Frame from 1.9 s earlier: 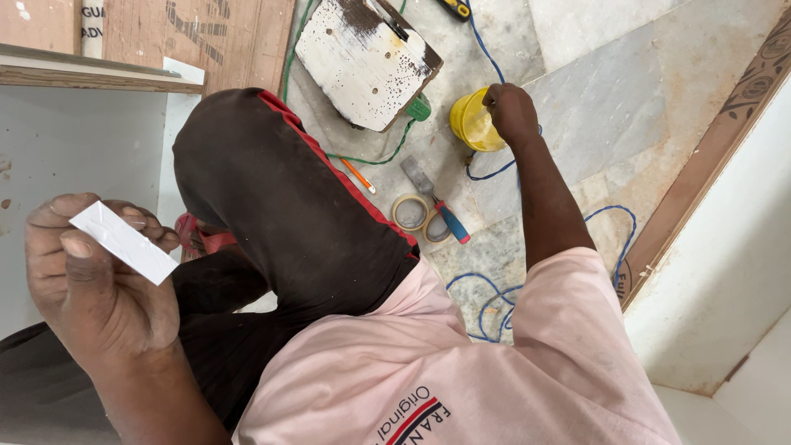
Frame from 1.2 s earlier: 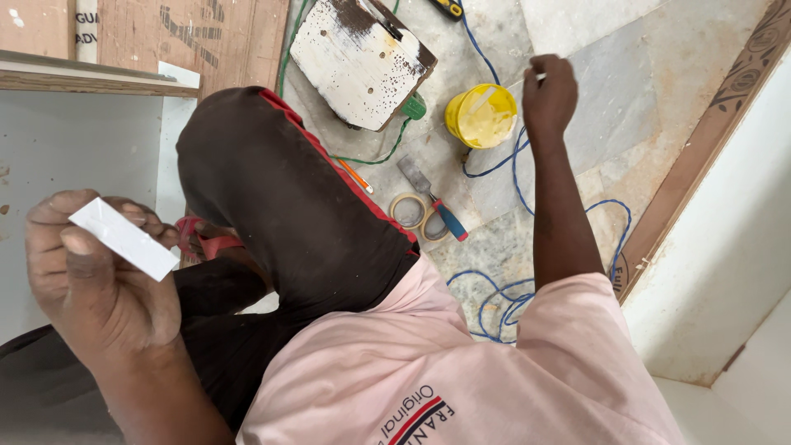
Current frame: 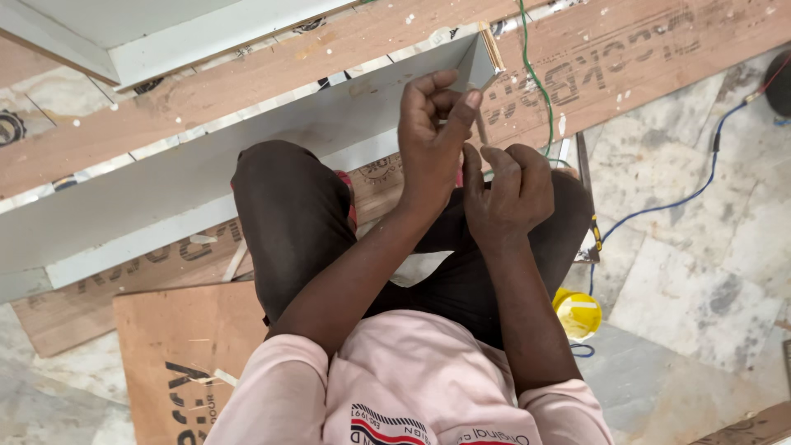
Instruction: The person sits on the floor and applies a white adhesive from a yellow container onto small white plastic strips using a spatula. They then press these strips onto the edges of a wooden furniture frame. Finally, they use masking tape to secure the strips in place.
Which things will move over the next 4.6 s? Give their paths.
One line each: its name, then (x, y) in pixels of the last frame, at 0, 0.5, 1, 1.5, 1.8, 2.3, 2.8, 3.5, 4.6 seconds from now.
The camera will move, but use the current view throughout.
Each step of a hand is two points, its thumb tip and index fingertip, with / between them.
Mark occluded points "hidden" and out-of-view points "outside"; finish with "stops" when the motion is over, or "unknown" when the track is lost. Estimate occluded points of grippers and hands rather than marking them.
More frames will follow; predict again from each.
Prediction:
small white plastic strip: (478, 124) (474, 123) (477, 113) (506, 71) (493, 70) (500, 74) (489, 74) stops
left hand: (474, 97)/(456, 77) (467, 93)/(445, 79) (468, 90)/(440, 76) (458, 49)/outside (473, 70)/(497, 18) (472, 89)/(498, 35) (473, 82)/(496, 44) (473, 75)/(490, 51) (474, 84)/(489, 46)
right hand: (471, 141)/(492, 149) (471, 133)/(488, 134) (480, 126)/(499, 123) (507, 94)/(525, 90) (496, 94)/(513, 90) (497, 98)/(516, 92) (491, 99)/(508, 91) stops

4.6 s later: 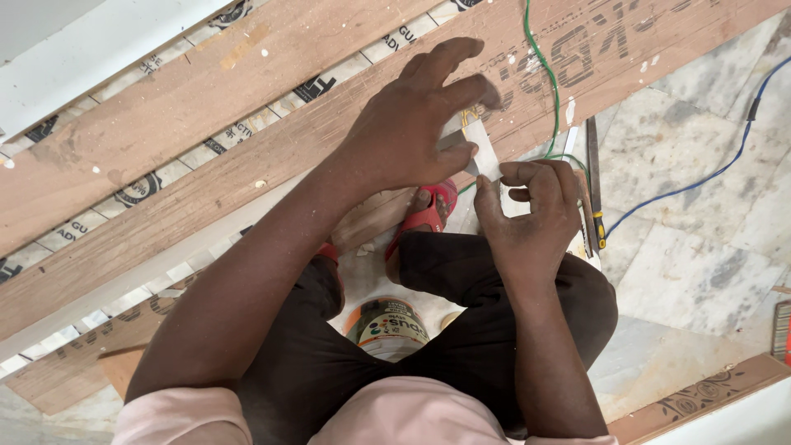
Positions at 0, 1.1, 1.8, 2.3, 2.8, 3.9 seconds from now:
small white plastic strip: (481, 148) (481, 156) (476, 135) (482, 137) (471, 135) (475, 135)
left hand: (466, 153)/(485, 106) (469, 132)/(505, 50) (477, 164)/(497, 34) (479, 163)/(497, 29) (480, 165)/(492, 30) (480, 165)/(488, 29)
right hand: (484, 181)/(507, 173) (478, 181)/(506, 172) (482, 176)/(510, 164) (501, 192)/(512, 163) (531, 161)/(534, 102) (536, 158)/(535, 115)

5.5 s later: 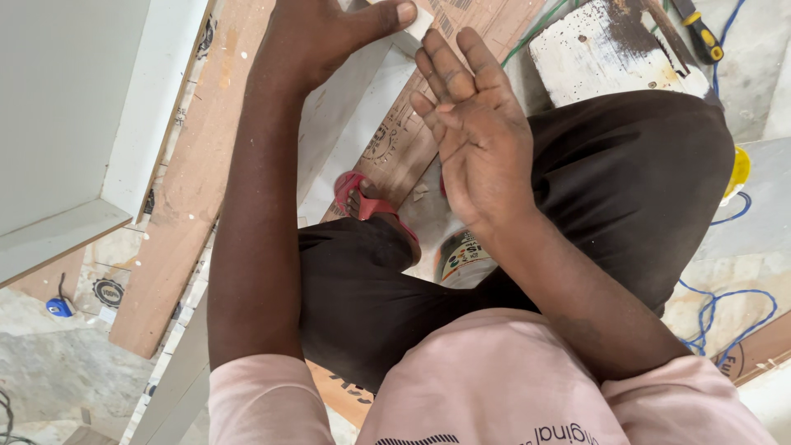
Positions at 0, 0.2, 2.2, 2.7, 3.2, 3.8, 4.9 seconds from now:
small white plastic strip: (417, 23) (405, 31) (383, 42) (403, 32) (406, 30) (377, 28) (317, 60)
right hand: (451, 107)/(460, 33) (448, 97)/(456, 28) (433, 113)/(467, 28) (442, 107)/(452, 32) (449, 105)/(449, 44) (454, 96)/(476, 24) (456, 79)/outside

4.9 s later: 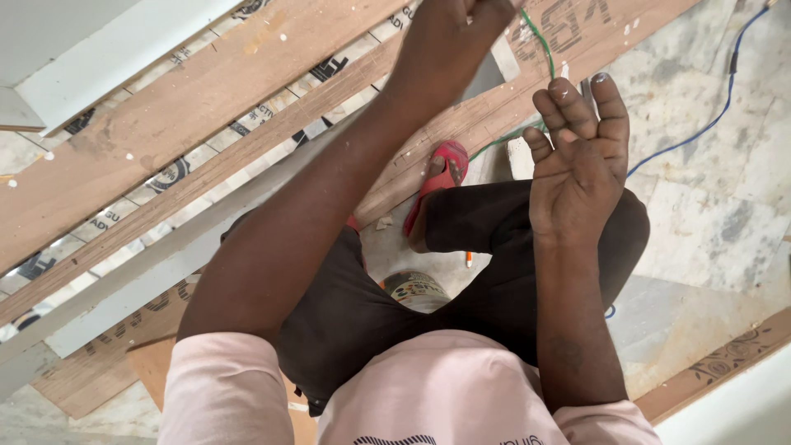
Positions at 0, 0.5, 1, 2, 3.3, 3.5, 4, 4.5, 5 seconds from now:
right hand: (566, 133)/(598, 81) (498, 209)/(558, 132) (470, 259)/(523, 189) (471, 264)/(471, 210) (528, 44)/(520, 35) (508, 36)/(500, 35) outside/(567, 16) (558, 11)/(558, 25) (543, 23)/(533, 38)

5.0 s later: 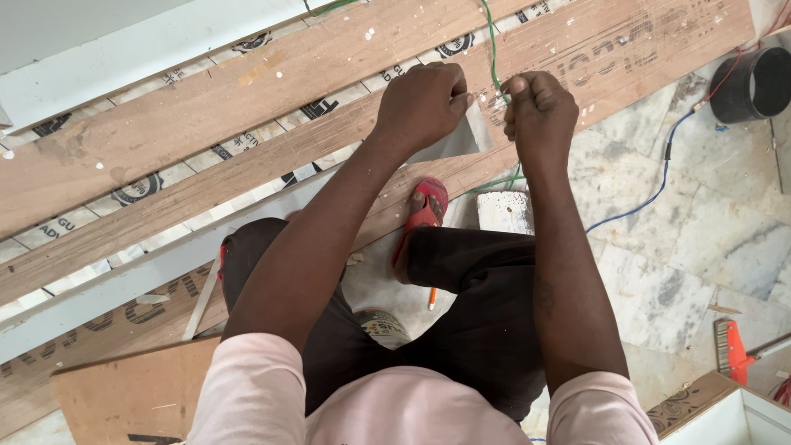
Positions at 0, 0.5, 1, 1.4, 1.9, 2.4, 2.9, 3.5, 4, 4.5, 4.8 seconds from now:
small white plastic strip: (478, 125) (479, 130) (479, 130) (478, 128) (479, 130) (479, 130) (484, 131) (491, 133) stops
piece of masking tape: hidden hidden hidden hidden (433, 97) (424, 97) (440, 79) (455, 102) (452, 104) (452, 104) hidden
left hand: (471, 98)/(454, 101) (469, 101)/(453, 97) (468, 99)/(452, 98) (467, 96)/(452, 96) (448, 58)/(438, 79) (426, 80)/(400, 99) (443, 80)/(435, 70) (441, 138)/(446, 137) (444, 141)/(440, 143) (451, 125)/(439, 110) (454, 112)/(434, 99)
right hand: (513, 83)/(504, 93) (482, 108)/(487, 99) (476, 104)/(485, 97) (483, 110)/(487, 104) (480, 119)/(486, 109) stops

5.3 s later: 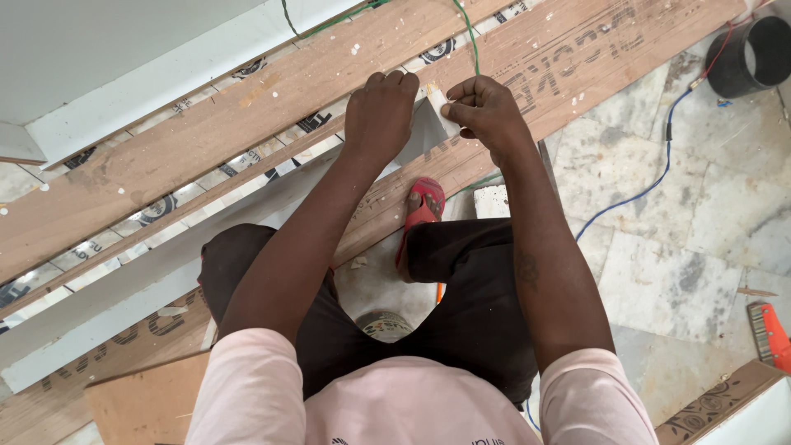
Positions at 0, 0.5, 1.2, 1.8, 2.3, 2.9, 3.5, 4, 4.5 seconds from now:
left hand: (404, 111)/(406, 96) (438, 88)/(421, 91) (443, 98)/(418, 88) stops
right hand: (445, 108)/(452, 97) (445, 108)/(450, 97) (443, 106)/(449, 96) (447, 121)/(452, 103) (440, 117)/(450, 100) (445, 118)/(451, 103) (452, 123)/(457, 110) (451, 125)/(459, 108) (442, 114)/(450, 104)

